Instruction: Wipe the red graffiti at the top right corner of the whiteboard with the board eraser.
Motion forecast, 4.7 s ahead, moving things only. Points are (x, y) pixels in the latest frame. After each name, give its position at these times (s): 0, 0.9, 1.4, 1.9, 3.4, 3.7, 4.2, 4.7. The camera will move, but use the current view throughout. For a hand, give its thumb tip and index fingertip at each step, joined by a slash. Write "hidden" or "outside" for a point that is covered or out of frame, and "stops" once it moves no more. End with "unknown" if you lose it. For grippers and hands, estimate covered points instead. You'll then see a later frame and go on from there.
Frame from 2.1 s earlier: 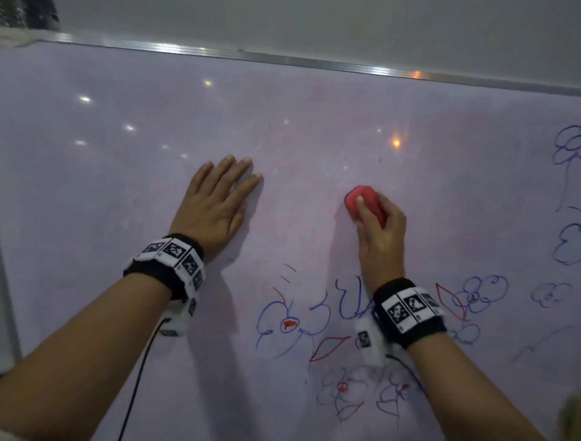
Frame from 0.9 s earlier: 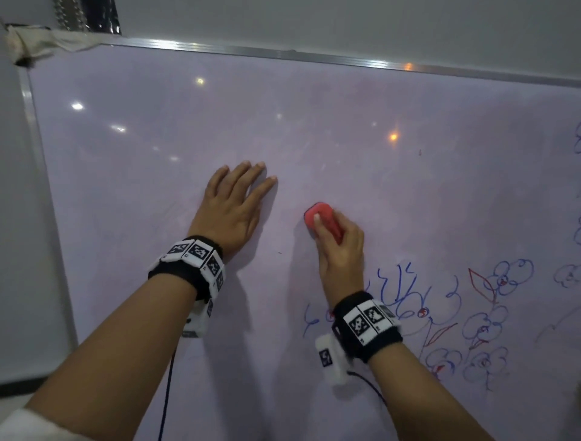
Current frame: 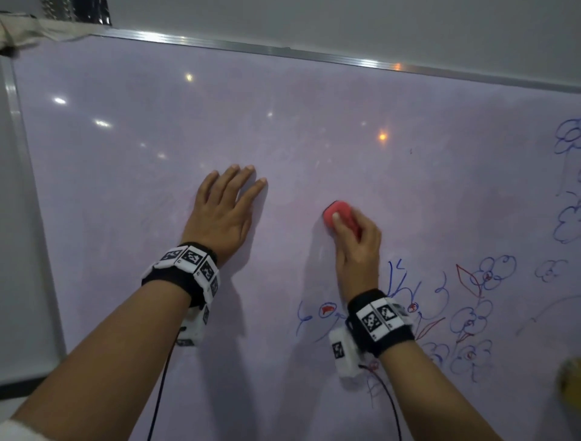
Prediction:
red board eraser: (341, 220) (332, 265) (362, 274) (368, 283) (349, 339) (386, 288) (432, 274) (472, 278)
left hand: (244, 206)/(255, 176) (246, 206)/(256, 175) (246, 207)/(256, 175) (248, 207)/(259, 176) (333, 232)/(342, 206) stops
right hand: (311, 241)/(325, 220) (307, 289)/(319, 266) (332, 294)/(348, 279) (338, 304)/(347, 287) (352, 347)/(343, 337) (383, 298)/(378, 287) (415, 288)/(417, 276) (459, 285)/(461, 272)

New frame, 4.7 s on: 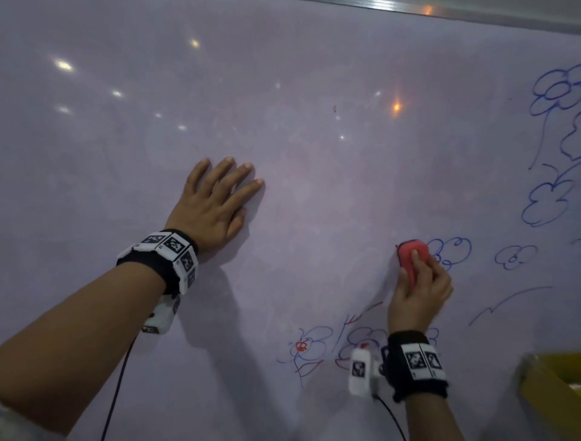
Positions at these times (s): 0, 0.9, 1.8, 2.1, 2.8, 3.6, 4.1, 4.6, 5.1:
red board eraser: (413, 261) (458, 261) (465, 254) (461, 274) (400, 290) (396, 312) (423, 325) (390, 310) (352, 291)
left hand: (243, 202)/(256, 173) (242, 203)/(255, 174) (289, 205)/(300, 178) stops
right hand: (398, 268)/(404, 254) (443, 268)/(460, 252) (450, 259)/(466, 243) (444, 279)/(458, 265) (393, 296)/(399, 282) (383, 310)/(398, 305) (407, 324)/(425, 320) (376, 311)/(392, 302) (334, 295)/(341, 286)

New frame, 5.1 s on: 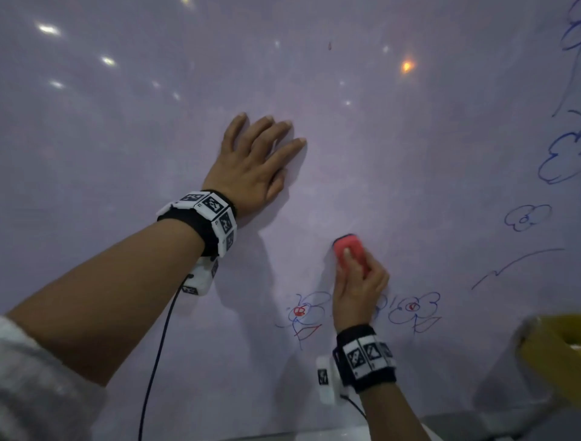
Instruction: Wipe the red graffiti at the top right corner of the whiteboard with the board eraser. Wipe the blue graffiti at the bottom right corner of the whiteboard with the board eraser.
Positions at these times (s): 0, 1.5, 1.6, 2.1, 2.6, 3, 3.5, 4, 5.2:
red board eraser: (350, 255) (311, 335) (321, 325) (320, 322) (374, 282) (362, 291) (353, 306) (368, 348) (425, 302)
left hand: (282, 161)/(296, 131) (264, 259)/(270, 235) (266, 258)/(272, 232) (266, 259)/(273, 233) (265, 259)/(272, 235) (265, 258)/(270, 232) (264, 261)/(263, 233) (299, 264)/(298, 242) (411, 322)/(425, 310)
right hand: (332, 259)/(339, 250) (304, 333)/(300, 328) (316, 327)/(311, 325) (315, 326)/(306, 323) (363, 296)/(364, 281) (361, 293)/(354, 283) (359, 310)/(346, 304) (378, 345)/(361, 345) (436, 304)/(434, 299)

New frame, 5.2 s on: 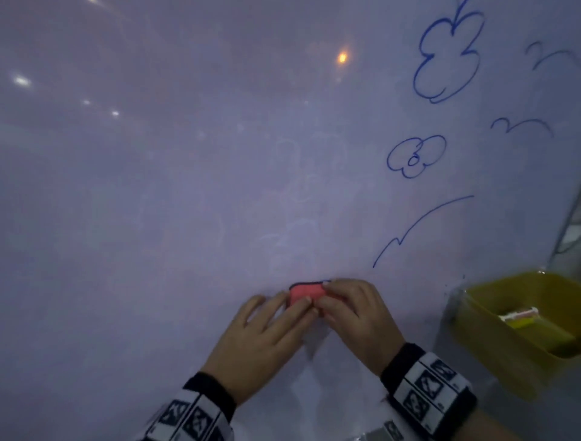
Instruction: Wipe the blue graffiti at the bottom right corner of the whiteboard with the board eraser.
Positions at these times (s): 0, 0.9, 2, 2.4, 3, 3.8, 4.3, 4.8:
red board eraser: (311, 296) (292, 242) (329, 346) (337, 338) (369, 242) (382, 265) (385, 234) (402, 195)
left hand: (296, 329)/(310, 308) (276, 255)/(297, 244) (314, 344)/(329, 343) (321, 339)/(336, 334) (353, 246)/(372, 245) (378, 272)/(376, 276) (378, 236)/(378, 243) (392, 187)/(398, 195)
right hand: (325, 297)/(321, 290) (377, 290)/(395, 254) (390, 286)/(397, 255) (405, 274)/(421, 243) stops

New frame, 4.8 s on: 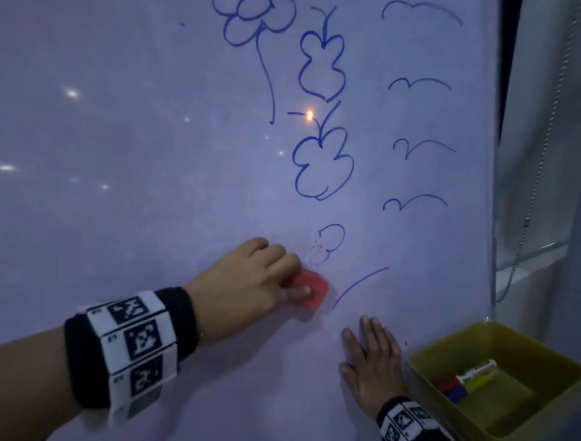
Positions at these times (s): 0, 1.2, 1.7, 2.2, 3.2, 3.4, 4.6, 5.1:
red board eraser: (303, 288) (322, 322) (363, 285) (378, 267) (335, 202) (351, 197) (370, 156) (298, 175)
left hand: (289, 285)/(303, 286) (306, 314)/(325, 321) unknown
right hand: (344, 353)/(348, 317) (348, 352)/(348, 317) (364, 296)/(374, 281) (354, 268)/(379, 251) (324, 218)/(330, 188) (336, 214)/(350, 180) (351, 166)/(367, 139) (297, 193)/(292, 163)

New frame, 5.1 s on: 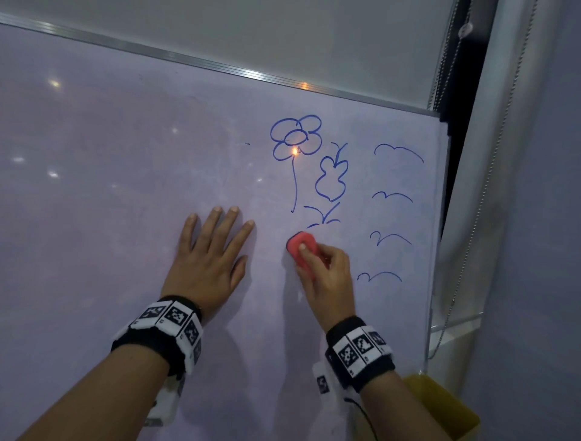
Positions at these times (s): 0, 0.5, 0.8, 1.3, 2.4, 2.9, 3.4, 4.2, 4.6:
red board eraser: (304, 252) (354, 232) (312, 234) (335, 216) (287, 137) (317, 133) (300, 141) (312, 190) (315, 207)
left hand: (242, 251)/(245, 216) (241, 251)/(244, 216) (241, 252)/(245, 217) (241, 252)/(245, 217) (207, 212)/(213, 180) (205, 213)/(213, 182) (206, 213)/(212, 182) (204, 215)/(211, 183) (209, 217)/(214, 186)
right hand: (301, 264)/(301, 243) (346, 236)/(348, 223) (300, 247)/(306, 227) (325, 228)/(336, 204) (279, 155)/(283, 124) (302, 143)/(318, 115) (293, 161)/(296, 128) (307, 208)/(308, 176) (309, 222)/(314, 195)

